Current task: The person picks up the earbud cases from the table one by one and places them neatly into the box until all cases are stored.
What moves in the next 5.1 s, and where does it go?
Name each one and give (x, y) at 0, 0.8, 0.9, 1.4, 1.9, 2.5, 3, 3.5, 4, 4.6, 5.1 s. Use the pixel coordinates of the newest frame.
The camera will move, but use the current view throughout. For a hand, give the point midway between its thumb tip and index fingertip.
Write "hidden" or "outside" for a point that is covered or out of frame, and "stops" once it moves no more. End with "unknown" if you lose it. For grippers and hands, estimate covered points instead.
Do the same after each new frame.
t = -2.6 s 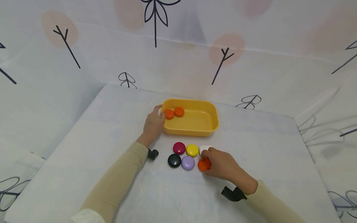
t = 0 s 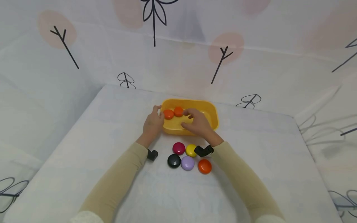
right hand: (187, 119) (185, 112) (186, 112) (185, 113) (185, 115) (185, 114) (184, 113) (184, 113) (183, 112) (184, 112) (189, 112)

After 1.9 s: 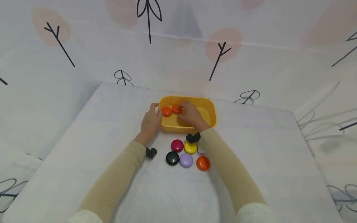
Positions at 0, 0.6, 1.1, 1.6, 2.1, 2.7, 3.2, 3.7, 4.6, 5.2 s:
round orange earbud case: (177, 109) (176, 109) (176, 109) (177, 108) (177, 110) (179, 109) (183, 110) (182, 122) (170, 162) (168, 170)
right hand: (183, 113) (183, 111) (182, 110) (181, 111) (181, 110) (182, 109) (187, 110) (187, 122) (175, 164) (173, 172)

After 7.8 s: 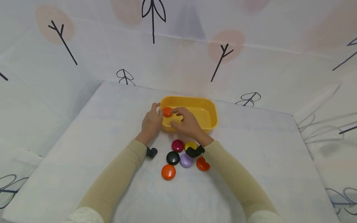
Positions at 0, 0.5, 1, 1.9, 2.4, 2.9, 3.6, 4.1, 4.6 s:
round orange earbud case: (168, 111) (168, 111) (168, 111) (168, 112) (168, 112) (169, 112) (173, 109) (176, 112) (177, 113)
right hand: (176, 118) (175, 112) (173, 110) (173, 113) (173, 113) (173, 113) (178, 110) (181, 113) (183, 114)

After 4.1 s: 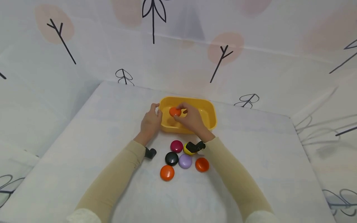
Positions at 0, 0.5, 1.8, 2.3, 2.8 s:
round orange earbud case: (175, 112) (176, 113) (185, 136) (182, 158) (182, 173)
right hand: (180, 113) (182, 115) (191, 139) (189, 163) (187, 176)

